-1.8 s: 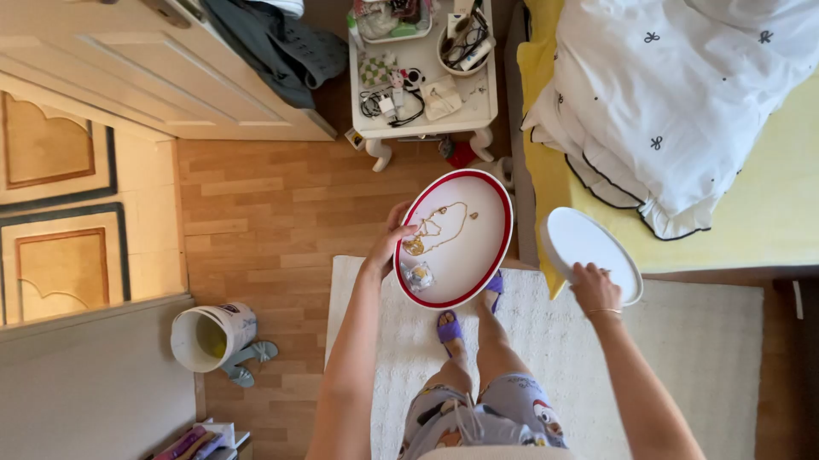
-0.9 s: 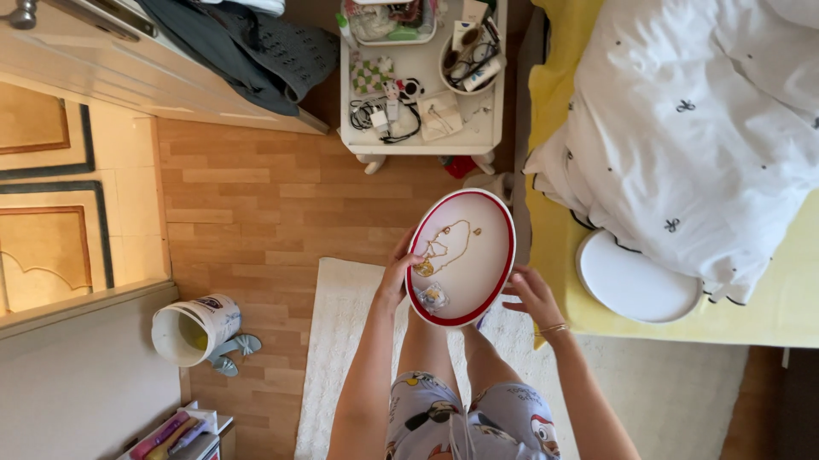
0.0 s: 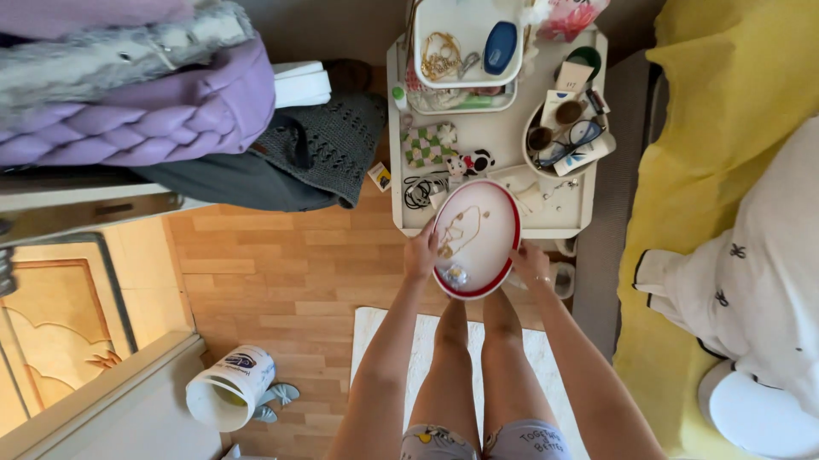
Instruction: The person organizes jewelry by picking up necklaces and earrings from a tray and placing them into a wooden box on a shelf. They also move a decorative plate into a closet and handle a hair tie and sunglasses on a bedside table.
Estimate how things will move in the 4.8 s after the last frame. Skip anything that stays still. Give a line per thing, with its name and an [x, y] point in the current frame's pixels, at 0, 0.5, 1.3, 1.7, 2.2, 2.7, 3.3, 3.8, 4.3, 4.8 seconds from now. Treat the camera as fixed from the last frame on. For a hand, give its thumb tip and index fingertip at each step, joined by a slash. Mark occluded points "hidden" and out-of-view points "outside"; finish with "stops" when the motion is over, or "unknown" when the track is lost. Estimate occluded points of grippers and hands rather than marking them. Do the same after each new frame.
oval jewelry box with red lining: [476, 239] [488, 205] stops
wide gold bangle: [442, 54] [442, 54] [442, 54] [447, 47] [445, 41] [459, 29] [460, 8] [476, 48] [506, 159] [501, 181]
thin gold cuff bracelet: hidden hidden [436, 58] [439, 55] [443, 51] [447, 46] [444, 23] [454, 56] [489, 162] [457, 171]
left hand: [436, 231]/[435, 215] [451, 200]/[449, 184] [441, 155]/[438, 151] [452, 73]/[448, 53] [446, 69]/[444, 54] [450, 48]/[447, 45] [449, 31]/[445, 27] [458, 69]/[459, 58] [488, 166]/[495, 156] [451, 182]/[451, 172]
right hand: [509, 250]/[514, 247] [523, 217]/[536, 202] [494, 199]/[495, 187] [501, 218]/[496, 213] [503, 225]/[498, 221] [505, 224]/[499, 220] [515, 102]/[511, 91] [487, 58]/[486, 23] [512, 176]/[511, 165] [507, 192]/[507, 194]

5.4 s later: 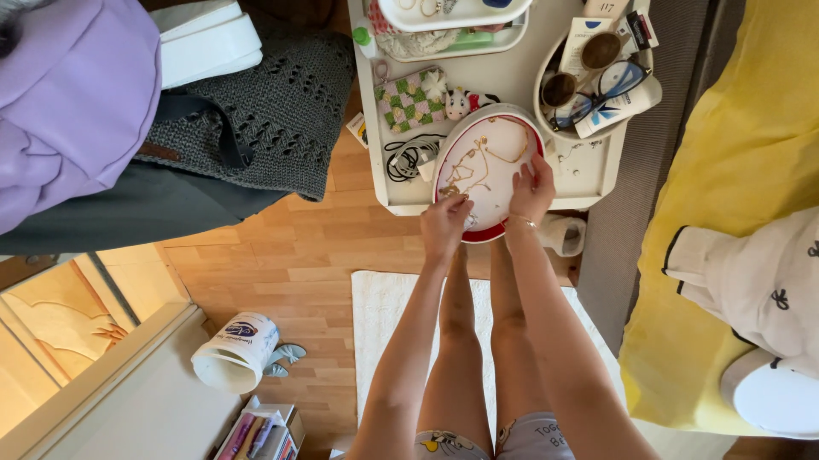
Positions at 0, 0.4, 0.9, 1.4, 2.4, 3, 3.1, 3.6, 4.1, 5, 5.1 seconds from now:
thin gold cuff bracelet: [463, 201] [489, 186] [506, 186] stops
gold chain bracelet: outside outside outside outside [516, 191] [487, 213] [486, 211] [483, 203] stops
small gold earrings: outside outside outside outside outside outside outside outside outside outside [473, 77]
left hand: [470, 203]/[465, 196] [492, 191]/[488, 185] [461, 129]/[460, 127] outside [508, 200]/[503, 195] [487, 226]/[491, 226] [491, 225]/[493, 223] [476, 191]/[483, 191] [411, 51]/[409, 44] [449, 11]/[441, 15] [472, 87]/[466, 85]
right hand: [525, 172]/[534, 156] [564, 210]/[559, 201] [542, 188]/[535, 181] [537, 183]/[528, 177] [549, 216]/[542, 208] [545, 233]/[537, 227] [541, 232]/[534, 227] [537, 236]/[530, 230] [533, 231]/[524, 224] [541, 222]/[533, 215] [544, 223]/[535, 217]

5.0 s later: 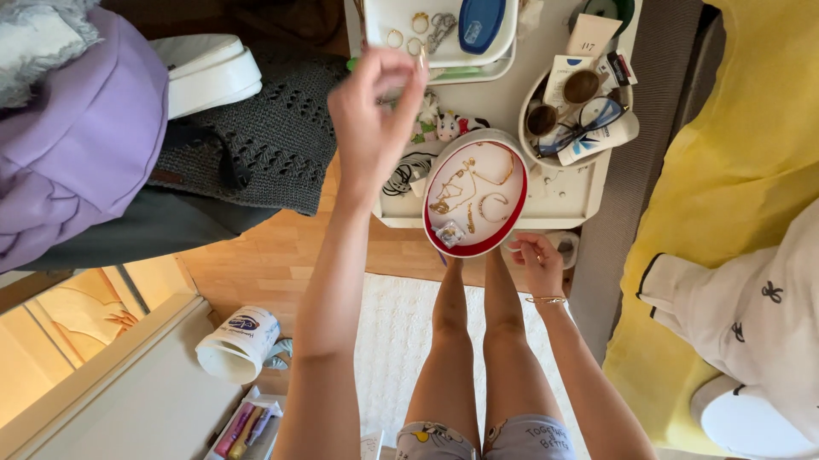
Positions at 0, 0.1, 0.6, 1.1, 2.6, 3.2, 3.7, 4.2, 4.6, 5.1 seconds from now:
small gold earrings: [422, 56] [441, 128] [484, 208] [499, 206] stops
gold ring with ornament: [420, 22] [420, 22] hidden hidden [421, 41] [472, 152] [490, 158] [491, 161] [483, 153] [483, 153]
gold band ring: [415, 46] [415, 46] [415, 46] [415, 46] [418, 47] [471, 156] [491, 162] stops
thin gold ring: [394, 38] [394, 38] [394, 38] [394, 38] [394, 38] [394, 38] [394, 38] [394, 38] [397, 38] [443, 138]
left hand: [422, 69]/[415, 71] [441, 136]/[437, 132] [485, 215]/[482, 211] [501, 211]/[500, 205] [417, 32]/[425, 21] [468, 156]/[466, 148] [485, 158]/[486, 152] [478, 157]/[478, 152] [391, 30]/[389, 21] [440, 137]/[438, 138]
right hand: [524, 244]/[517, 236] [527, 245]/[519, 238] [526, 256]/[518, 250] [525, 260]/[517, 254] [527, 252]/[519, 246] [529, 254]/[521, 247] [522, 255]/[515, 249] [523, 257]/[515, 251] [521, 257]/[513, 252] [520, 263]/[513, 256]

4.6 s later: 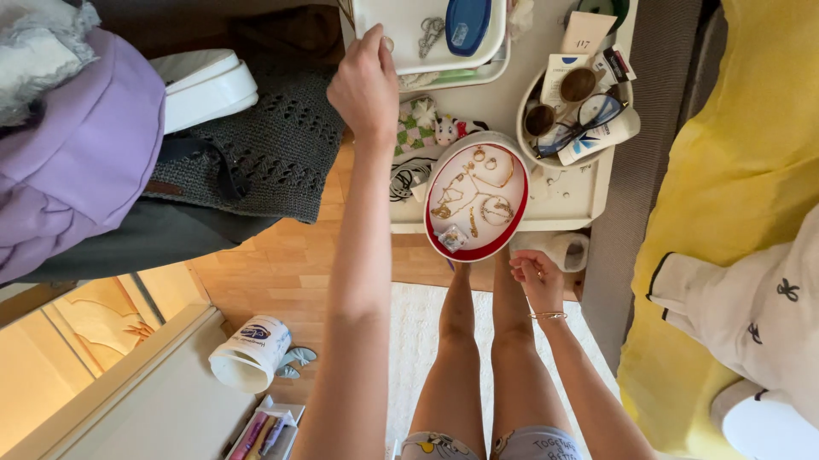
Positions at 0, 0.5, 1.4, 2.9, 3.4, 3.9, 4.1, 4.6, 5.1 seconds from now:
oval jewelry box with red lining: [476, 197] [476, 197] [476, 197] [476, 197] [478, 198] [483, 204] [484, 211] [455, 308] outside
oval lid with cream flower trim: [768, 422] [768, 422] [768, 422] [474, 219] [478, 204] [482, 206] [484, 213] [459, 300] outside
thin gold ring: [386, 43] [438, 142] [470, 181] hidden hidden hidden hidden hidden hidden
left hand: [381, 36]/[378, 27] [435, 141]/[434, 142] [477, 189]/[471, 193] [440, 216]/[424, 205] [442, 196]/[426, 190] [442, 200]/[428, 198] [443, 208]/[426, 205] [409, 324]/[401, 313] outside
right hand: [525, 260]/[517, 255] [525, 266]/[517, 259] [610, 345]/[625, 339] [516, 214]/[540, 193] [518, 194]/[538, 171] [509, 198]/[532, 183] [504, 209]/[523, 191] [468, 313]/[486, 283] outside

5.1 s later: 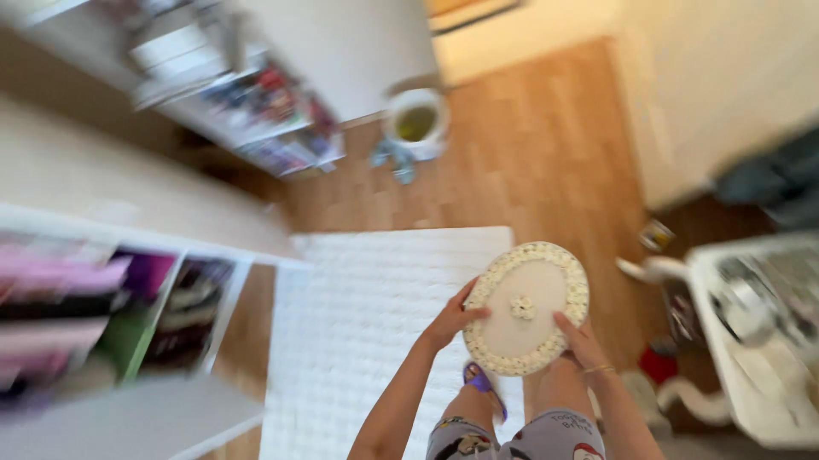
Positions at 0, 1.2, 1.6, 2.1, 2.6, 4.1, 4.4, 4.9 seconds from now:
oval jewelry box with red lining: [525, 310] [169, 344] [61, 347] [18, 345] [22, 348] [29, 309] [49, 299] [170, 282]
oval lid with cream flower trim: [525, 308] [106, 359] outside outside outside outside [2, 305] [149, 281]
left hand: [489, 311]/[482, 278] [163, 382]/[141, 385] [27, 394]/[27, 390] outside outside outside [3, 348]/[27, 346] [149, 314]/[156, 314]
right hand: [555, 314]/[562, 297] [172, 320]/[171, 293] [71, 325]/[73, 295] [32, 337]/[38, 300] [20, 328]/[53, 294] outside/[30, 253] [44, 239]/[71, 240] [179, 259]/[206, 241]

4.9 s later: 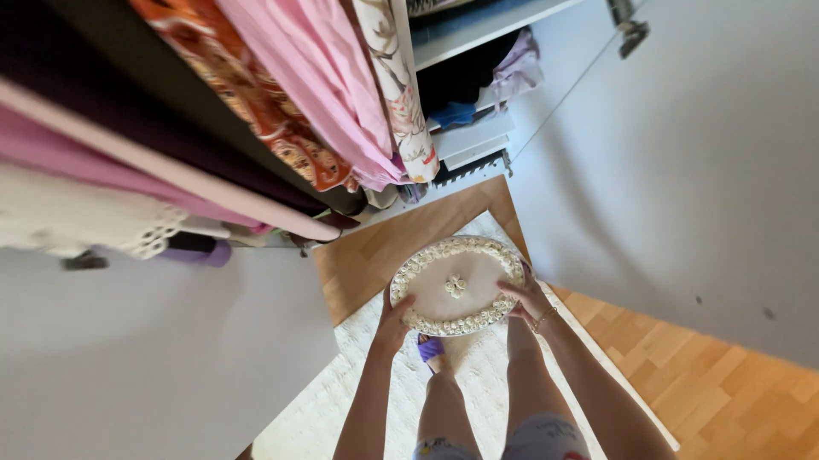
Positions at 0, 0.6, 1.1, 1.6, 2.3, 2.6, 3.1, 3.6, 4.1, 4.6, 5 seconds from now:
oval jewelry box with red lining: [457, 285] [474, 235] [479, 252] [473, 242] [477, 173] [477, 164] stops
oval lid with cream flower trim: [457, 286] [475, 243] [480, 257] [471, 240] [476, 169] [475, 159] stops
white wardrobe door: [154, 358] [154, 358] [154, 358] [154, 358] [154, 358] [154, 358] [154, 358] [154, 358] [154, 358] outside outside
white wardrobe door with hanging clothes: [691, 192] [691, 192] [691, 192] [691, 192] [691, 192] [691, 192] [691, 192] [691, 192] [726, 209] [724, 185] [595, 68]
left hand: [410, 299]/[398, 278] [438, 243]/[424, 228] [435, 254]/[428, 250] [433, 247]/[425, 243] [446, 181]/[437, 180] [448, 175]/[441, 173] [442, 167]/[437, 159] [442, 247]/[449, 243] [297, 394]/[307, 381] outside [294, 450]/[310, 427]
right hand: [499, 287]/[516, 262] [520, 225]/[520, 223] [526, 242]/[522, 240] [510, 233]/[513, 231] [510, 165]/[508, 162] [504, 152]/[503, 143] [506, 140]/[510, 133] [510, 257]/[505, 259] [722, 359]/[712, 338] [615, 346]/[632, 310] [510, 299]/[518, 265]

